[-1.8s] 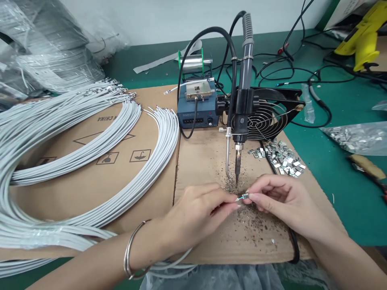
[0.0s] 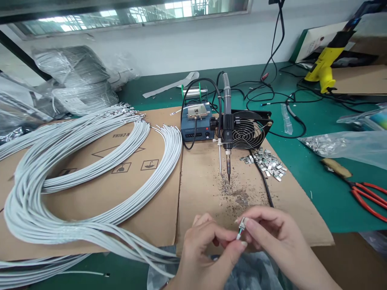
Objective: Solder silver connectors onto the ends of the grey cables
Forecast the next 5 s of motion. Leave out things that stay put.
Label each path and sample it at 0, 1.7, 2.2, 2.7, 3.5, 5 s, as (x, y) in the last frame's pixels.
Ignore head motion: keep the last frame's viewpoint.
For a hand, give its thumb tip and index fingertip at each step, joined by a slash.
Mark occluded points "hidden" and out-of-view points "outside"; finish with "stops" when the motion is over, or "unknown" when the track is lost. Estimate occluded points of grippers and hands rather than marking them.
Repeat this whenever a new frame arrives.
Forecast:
yellow-brown cleaning sponge: (337, 168) (337, 168) (319, 173) (296, 179) (243, 183) (342, 183)
grey cable: hidden (143, 187) (143, 184) (144, 181) (144, 182) (232, 219)
left hand: (237, 239)/(238, 248) (144, 193)/(138, 197) unknown

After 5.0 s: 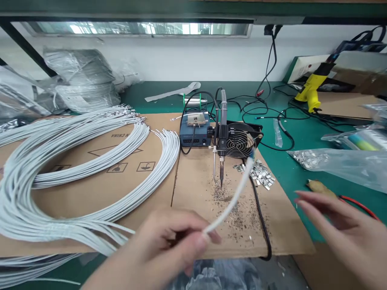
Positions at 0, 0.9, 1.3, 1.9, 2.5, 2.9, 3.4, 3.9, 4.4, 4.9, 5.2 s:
grey cable: (221, 219) (222, 262) (216, 256) (221, 250) (216, 242) (218, 246) (215, 246) (217, 251) (220, 254) (219, 244) (218, 243)
left hand: (205, 228)/(212, 243) (230, 267)/(218, 272) (214, 256)/(219, 269) (217, 253)/(223, 260) (217, 244)/(217, 258) (216, 249)/(219, 257) (226, 254)/(219, 253) (217, 251)/(223, 262) (222, 254)/(224, 276) (220, 248)/(222, 256) (220, 245)/(220, 255)

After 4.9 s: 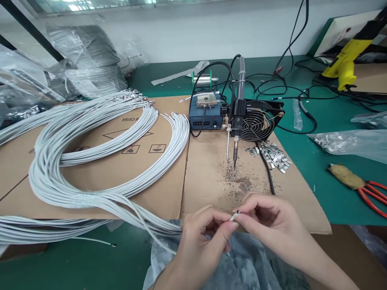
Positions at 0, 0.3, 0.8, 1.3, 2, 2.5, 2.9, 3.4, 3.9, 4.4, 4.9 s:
grey cable: (233, 218) (233, 217) (234, 219) (235, 243) (238, 238) (235, 231) (233, 225) (237, 228) (230, 222) (232, 218) (229, 223)
left hand: (234, 222)/(236, 229) (235, 219)/(234, 228) (240, 222)/(233, 230) (239, 243)/(238, 253) (239, 234)/(237, 253) (232, 230)/(240, 248) (233, 228)/(234, 236) (238, 232)/(239, 240) (234, 226)/(229, 237) (234, 223)/(232, 231) (233, 223)/(236, 236)
right hand: (237, 214)/(238, 222) (238, 212)/(244, 227) (239, 215)/(242, 227) (278, 201)/(283, 214) (240, 237)/(246, 246) (247, 220)/(252, 229) (241, 225)/(239, 219) (239, 225)/(248, 232) (239, 213)/(243, 216) (235, 216)/(244, 227) (237, 221)/(236, 221)

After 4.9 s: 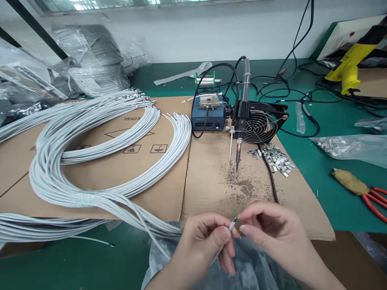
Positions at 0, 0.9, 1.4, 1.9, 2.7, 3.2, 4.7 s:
grey cable: (231, 227) (238, 228) (234, 225) (228, 216) (209, 199) (210, 200) (211, 196)
silver connector: hidden hidden hidden hidden (274, 166) (279, 166) (237, 172)
left hand: (235, 227)/(238, 240) (239, 229)/(243, 247) (239, 229)/(232, 236) (229, 214)/(223, 223) (217, 194)/(208, 199) (218, 194)/(211, 200) (233, 177)/(234, 180)
right hand: (239, 225)/(238, 225) (243, 226)/(247, 232) (243, 212)/(242, 203) (254, 213)/(251, 210) (275, 167)/(279, 168) (281, 167)/(284, 169) (238, 171)/(238, 173)

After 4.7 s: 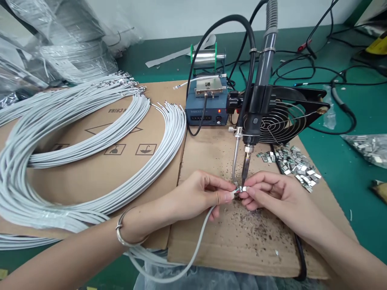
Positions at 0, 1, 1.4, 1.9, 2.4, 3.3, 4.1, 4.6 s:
grey cable: (206, 221) (206, 222) (205, 222) (202, 222) (199, 222) stops

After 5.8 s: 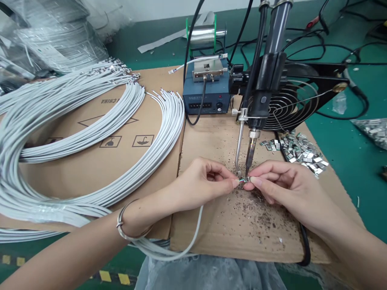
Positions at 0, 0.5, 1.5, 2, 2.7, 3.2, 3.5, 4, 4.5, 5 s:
grey cable: (200, 217) (200, 217) (200, 217) (200, 217) (198, 221) (196, 223) stops

